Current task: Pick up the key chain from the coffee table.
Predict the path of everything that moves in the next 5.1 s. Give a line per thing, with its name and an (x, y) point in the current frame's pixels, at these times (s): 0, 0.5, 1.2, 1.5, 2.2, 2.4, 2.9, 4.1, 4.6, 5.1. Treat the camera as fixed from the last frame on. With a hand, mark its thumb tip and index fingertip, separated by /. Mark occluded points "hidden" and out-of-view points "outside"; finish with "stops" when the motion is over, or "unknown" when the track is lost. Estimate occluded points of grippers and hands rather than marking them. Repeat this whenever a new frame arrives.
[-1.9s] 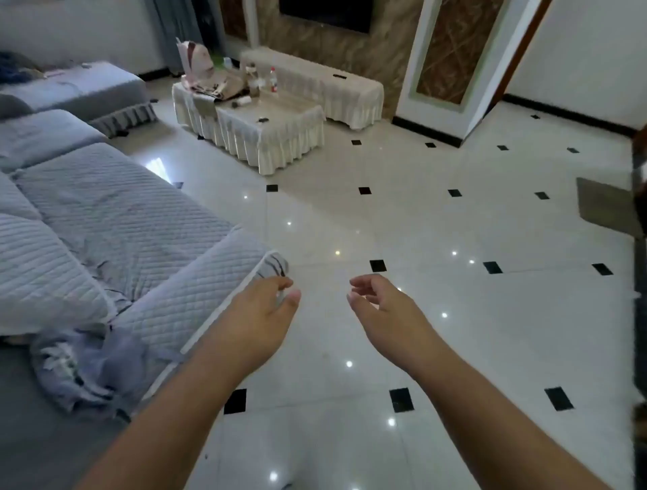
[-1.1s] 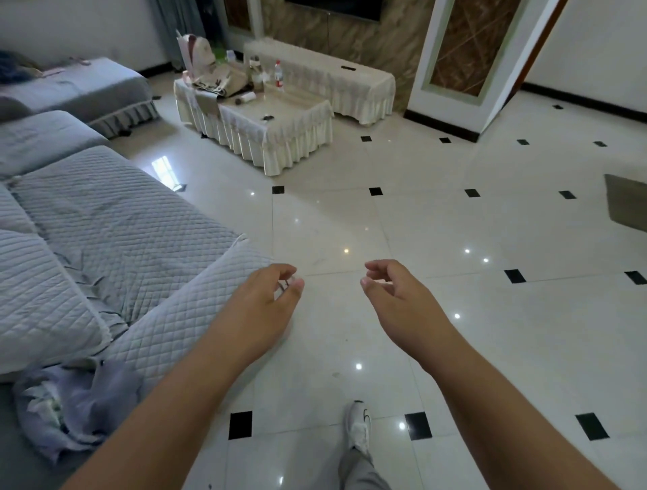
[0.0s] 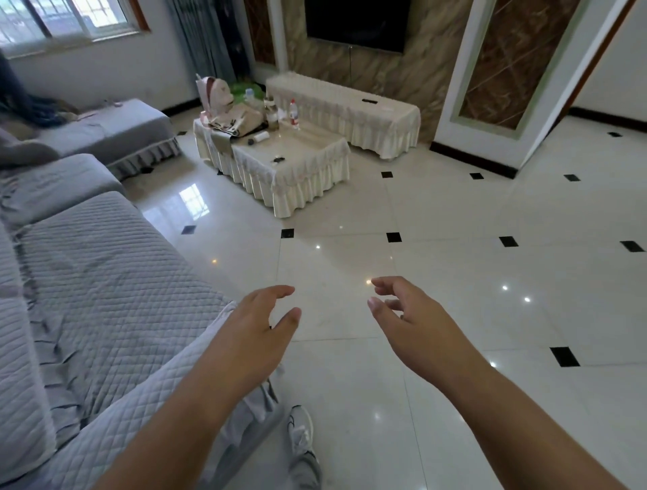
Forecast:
left hand: (297, 305)/(295, 284) (276, 197)/(276, 189) (305, 135)/(302, 133) (312, 110)/(307, 108) (287, 91)/(284, 92) (277, 87)/(274, 88) (272, 78)/(269, 80) (254, 70)/(252, 72) (253, 83)/(251, 85) (261, 109)/(260, 111)
right hand: (373, 297)/(371, 278) (320, 191)/(323, 184) (338, 131)/(338, 131) (343, 102)/(340, 103) (310, 85)/(309, 86) (296, 81)/(296, 82) (288, 74)/(288, 76) (269, 65)/(268, 67) (266, 86)/(265, 87) (273, 120)/(273, 122)

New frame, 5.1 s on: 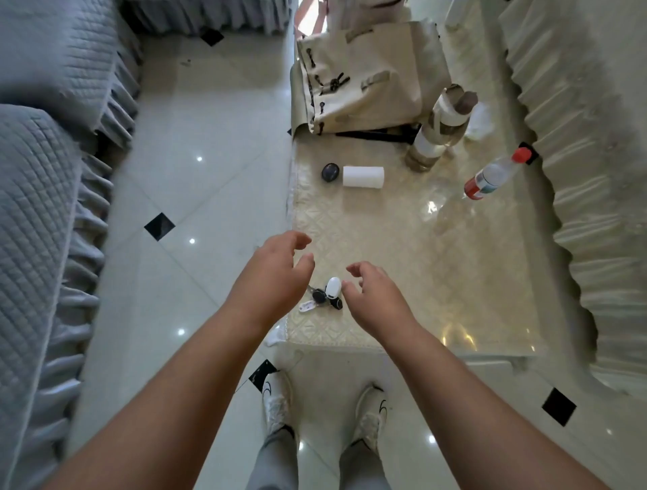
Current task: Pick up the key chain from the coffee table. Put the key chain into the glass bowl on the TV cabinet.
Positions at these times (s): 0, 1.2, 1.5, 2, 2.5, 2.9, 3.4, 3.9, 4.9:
key chain with white oval fob: (334, 287) (334, 287) (334, 287) (334, 287) (332, 287) (332, 288) (329, 276) (399, 237) hidden
black-headed key on small ring: (337, 303) (334, 302) (349, 281) (345, 279) (351, 280) (346, 275) (356, 264) (457, 232) hidden
left hand: (310, 250)/(310, 237) (311, 261)/(311, 251) (316, 265)/(316, 255) (326, 267)/(325, 257) (326, 289)/(322, 283) (326, 294)/(322, 289) (340, 272)/(337, 272) (432, 233)/(427, 227) unknown
right hand: (345, 279)/(348, 266) (332, 308)/(338, 304) (347, 295)/(342, 287) (352, 282)/(354, 280) (355, 280)/(355, 279) (350, 278)/(351, 276) (360, 267)/(361, 264) (480, 238)/(484, 233) unknown

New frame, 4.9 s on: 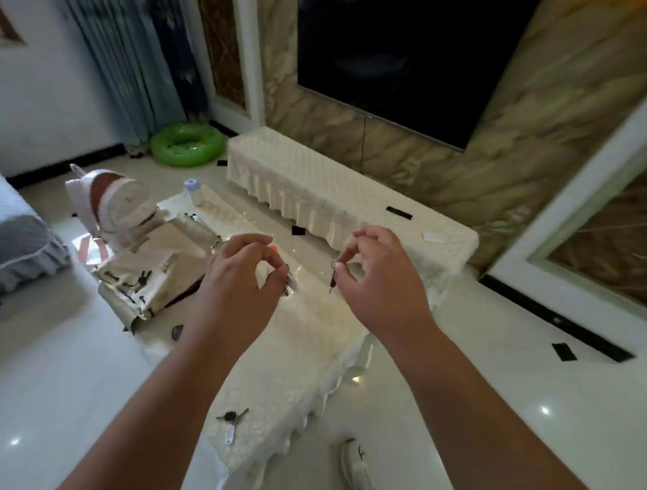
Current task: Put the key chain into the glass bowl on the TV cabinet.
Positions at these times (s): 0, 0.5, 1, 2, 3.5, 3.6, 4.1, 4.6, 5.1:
key chain with white oval fob: (289, 282) (430, 319) (574, 298) (516, 189) (387, 128) (378, 126) (329, 101) (294, 88) (263, 69)
black-headed key on small ring: (333, 280) (484, 341) (616, 318) (540, 192) (398, 124) (389, 122) (339, 100) (302, 89) (271, 71)
left hand: (284, 269)/(284, 270) (429, 302)/(430, 304) (582, 286)/(580, 283) (522, 184)/(518, 181) (384, 127)/(382, 127) (375, 124)/(373, 124) (326, 100)/(324, 100) (292, 87)/(290, 86) (260, 68)/(259, 68)
right hand: (339, 263)/(343, 262) (494, 324)/(498, 324) (619, 320)/(627, 320) (541, 194)/(546, 192) (396, 121)/(399, 119) (388, 119)/(390, 118) (338, 97)/(340, 96) (300, 86)/(302, 85) (270, 68)/(272, 68)

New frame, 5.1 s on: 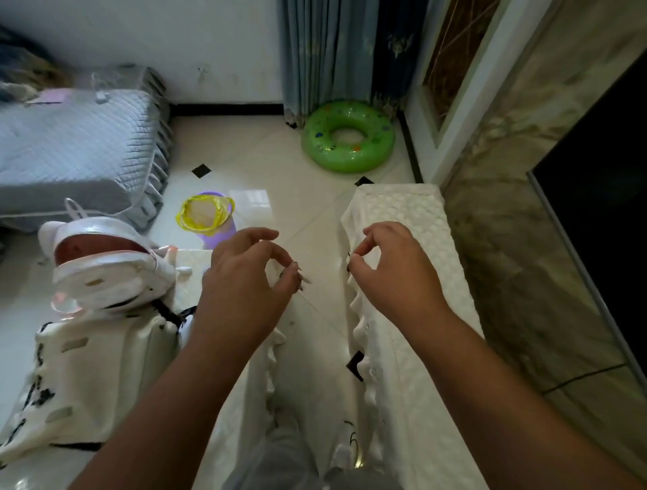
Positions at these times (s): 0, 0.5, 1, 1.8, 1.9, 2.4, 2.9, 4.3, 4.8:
key chain with white oval fob: (301, 278) (297, 154) (306, 102) (392, 68) (402, 67) (432, 64) (430, 95) (433, 157) (423, 169)
black-headed key on small ring: (349, 265) (340, 161) (344, 120) (421, 80) (432, 79) (462, 80) (448, 112) (428, 186) (422, 196)
left hand: (295, 269)/(291, 267) (294, 149)/(293, 147) (305, 96)/(303, 94) (393, 60)/(391, 60) (402, 61)/(400, 61) (433, 63)/(432, 60) (431, 95)/(431, 93) (434, 157)/(433, 156) (425, 170)/(425, 168)
right hand: (354, 255)/(360, 257) (344, 161)/(348, 161) (349, 118)/(351, 118) (424, 84)/(426, 84) (434, 83)/(436, 82) (464, 86)/(465, 87) (451, 117)/(452, 114) (428, 189)/(429, 188) (422, 199)/(423, 198)

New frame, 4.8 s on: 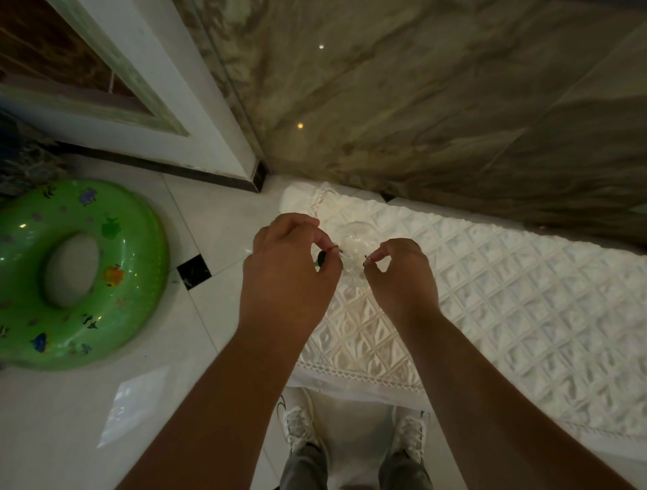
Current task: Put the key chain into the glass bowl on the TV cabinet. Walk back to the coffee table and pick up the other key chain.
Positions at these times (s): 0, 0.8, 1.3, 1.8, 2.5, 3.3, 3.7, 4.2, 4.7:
key chain with white oval fob: (331, 255) (343, 247) (355, 258) (362, 258) hidden hidden hidden hidden hidden
left hand: (337, 250)/(331, 248) (350, 242)/(343, 241) (358, 253)/(350, 251) (365, 257)/(361, 254) (560, 162)/(550, 137) unknown
right hand: (370, 261)/(372, 259) (375, 257)/(371, 253) (400, 249)/(399, 239) (408, 241)/(406, 237) (633, 159)/(609, 148) unknown

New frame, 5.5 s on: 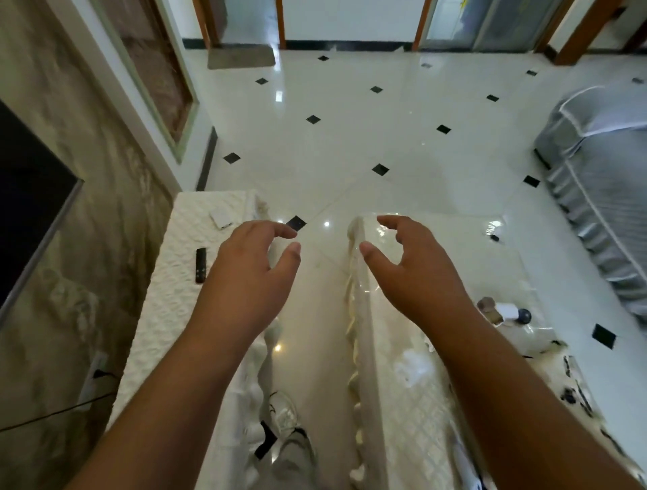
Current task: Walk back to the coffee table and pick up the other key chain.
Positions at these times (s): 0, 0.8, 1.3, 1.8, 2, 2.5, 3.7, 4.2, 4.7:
left hand: (298, 239)/(297, 226) (282, 76)/(282, 73) (305, 12)/(304, 9) outside outside outside outside outside outside
right hand: (365, 243)/(380, 214) (325, 88)/(336, 77) (338, 23)/(346, 15) outside outside outside outside outside outside

